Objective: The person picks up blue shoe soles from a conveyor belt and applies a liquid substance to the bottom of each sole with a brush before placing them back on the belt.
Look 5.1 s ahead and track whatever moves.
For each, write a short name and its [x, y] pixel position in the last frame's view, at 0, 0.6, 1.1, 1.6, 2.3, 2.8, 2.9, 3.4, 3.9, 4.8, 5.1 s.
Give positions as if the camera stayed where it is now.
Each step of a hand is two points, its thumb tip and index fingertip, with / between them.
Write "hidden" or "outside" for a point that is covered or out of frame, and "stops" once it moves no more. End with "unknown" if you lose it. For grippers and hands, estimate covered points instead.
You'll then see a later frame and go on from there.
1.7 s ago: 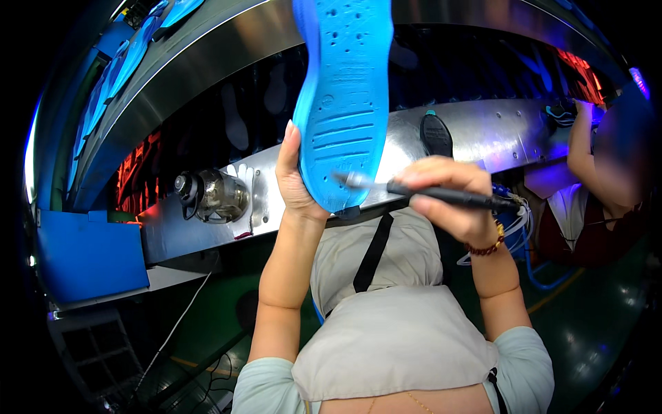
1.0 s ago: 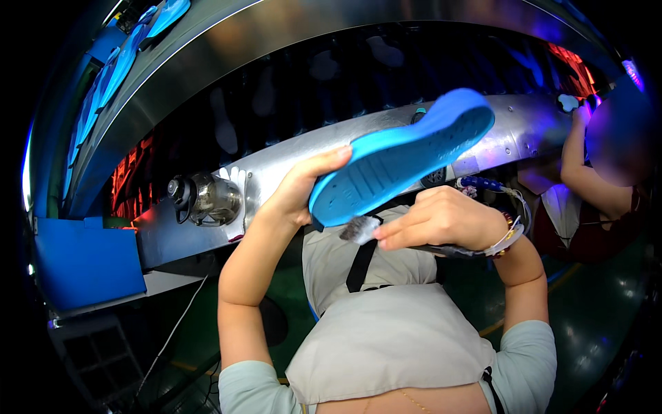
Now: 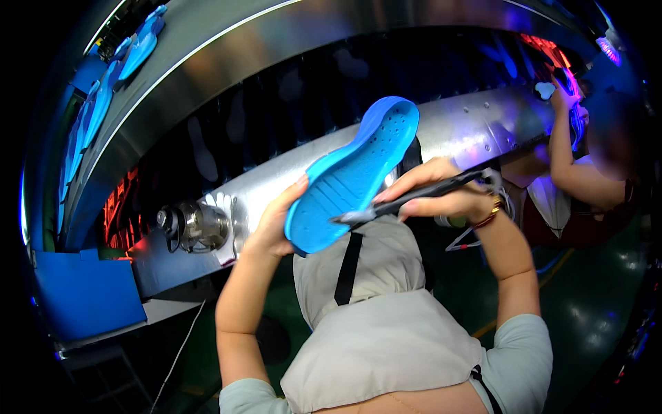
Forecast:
blue shoe sole: [354, 176] [330, 105] outside stops
blue shoe sole: hidden outside outside outside [334, 177] [361, 190] [364, 189] [348, 192] [352, 186] [293, 151] [287, 145]
black-handled glue brush with hose: [409, 200] [438, 183] [453, 175] [455, 184] [448, 178] [384, 133] [375, 139] [405, 176] [398, 208] [420, 207] [420, 199]
left hand: [305, 177]/[334, 175] [248, 145]/[286, 129] outside outside [316, 190]/[357, 173] [310, 181]/[373, 168] [314, 181]/[369, 167] [294, 186]/[352, 167] [294, 178]/[348, 159] [238, 164]/[311, 118] [228, 159]/[299, 113]
right hand: [405, 213]/[387, 199] [454, 181]/[439, 173] [467, 177]/[458, 171] [468, 185]/[459, 177] [456, 182]/[450, 167] [378, 129]/[374, 126] [359, 139]/[357, 134] [389, 186]/[381, 174] [380, 220]/[369, 208] [403, 226]/[396, 208] [411, 219]/[401, 200]

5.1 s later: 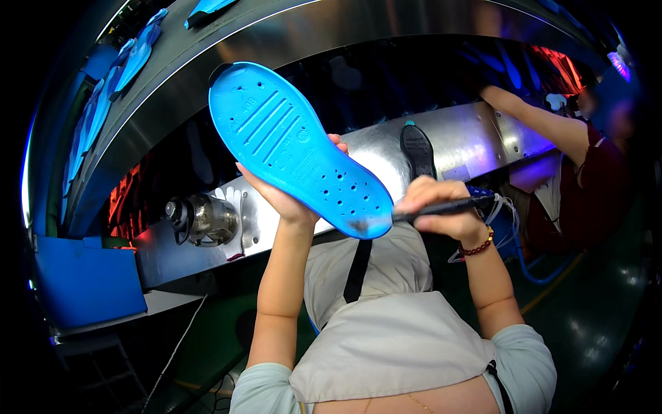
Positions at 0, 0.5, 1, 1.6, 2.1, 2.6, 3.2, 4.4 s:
blue shoe sole: [297, 153] [323, 110] [398, 163] [379, 196] [359, 189] [356, 187] [331, 172] [348, 112]
black-handled glue brush with hose: [424, 211] [404, 194] [425, 241] [447, 233] [443, 211] [407, 181] [408, 251] [413, 227]
left hand: [237, 164]/[308, 120] [276, 184]/[336, 137] [329, 182]/[365, 172] [325, 189]/[351, 191] [271, 186]/[308, 184] [304, 160]/[363, 148] [269, 157]/[334, 126] [300, 156]/[336, 126]
right hand: [415, 230]/[406, 212] [409, 203]/[397, 188] [418, 263]/[403, 253] [436, 240]/[422, 234] [433, 225]/[426, 211] [393, 188]/[388, 179] [395, 263]/[386, 252] [406, 237]/[400, 221]

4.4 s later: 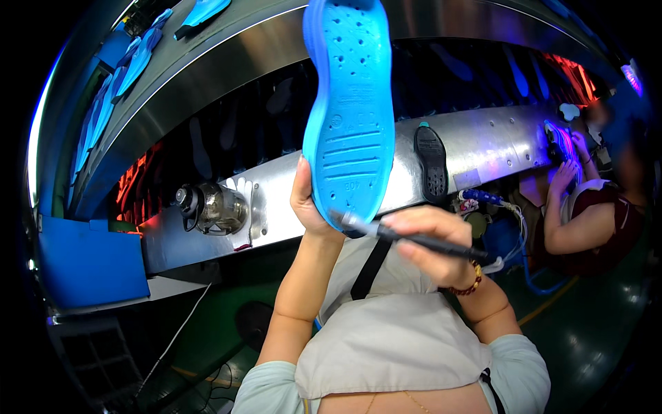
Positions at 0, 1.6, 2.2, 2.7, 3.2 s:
blue shoe sole: [352, 116] [398, 187] [393, 168] [342, 6] outside
black-handled glue brush with hose: [409, 237] [458, 204] [465, 133] [460, 181] [463, 184]
left hand: [301, 158]/[340, 129] [364, 175]/[370, 183] [358, 163]/[388, 167] [277, 15]/outside outside
right hand: [401, 246]/[396, 230] [448, 221]/[437, 213] [456, 134]/[450, 127] [478, 179]/[462, 172] [466, 177]/[463, 178]

